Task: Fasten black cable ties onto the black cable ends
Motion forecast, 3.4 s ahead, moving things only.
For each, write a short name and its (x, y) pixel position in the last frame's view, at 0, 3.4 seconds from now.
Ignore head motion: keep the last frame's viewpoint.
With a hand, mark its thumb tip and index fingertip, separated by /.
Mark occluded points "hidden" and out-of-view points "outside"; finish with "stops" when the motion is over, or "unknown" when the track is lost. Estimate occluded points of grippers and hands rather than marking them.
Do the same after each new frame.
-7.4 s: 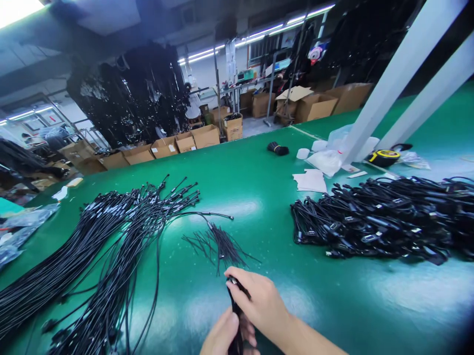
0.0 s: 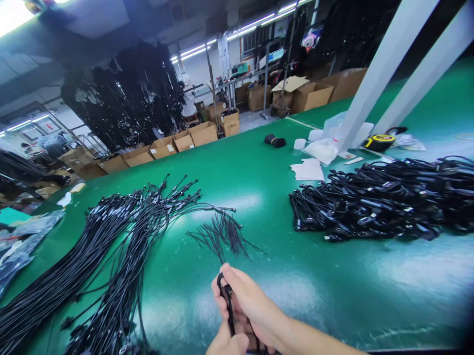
black cable: (230, 311) (246, 300)
left hand: (247, 331)/(244, 304) (241, 292)/(245, 300)
right hand: (222, 259)/(216, 288) (228, 255)/(224, 258)

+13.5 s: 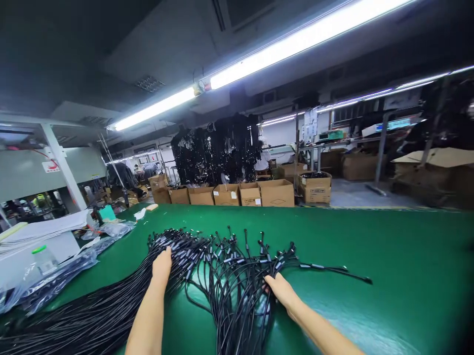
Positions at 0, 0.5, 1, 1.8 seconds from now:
bunch of long black cables: hidden (235, 313) (242, 312) (232, 303)
left hand: (176, 258)/(173, 252) (191, 279)/(189, 279) (233, 268)/(231, 265) (190, 259)/(192, 245)

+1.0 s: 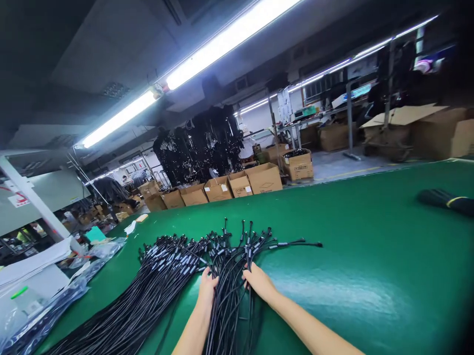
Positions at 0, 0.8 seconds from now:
bunch of long black cables: (230, 306) (217, 300)
left hand: (218, 265)/(217, 261) (178, 265)/(178, 251)

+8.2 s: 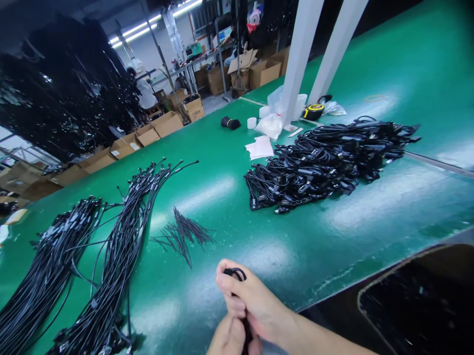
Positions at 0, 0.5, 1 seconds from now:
right hand: (216, 278)/(224, 280) (226, 291)/(225, 294) (216, 285)/(215, 269)

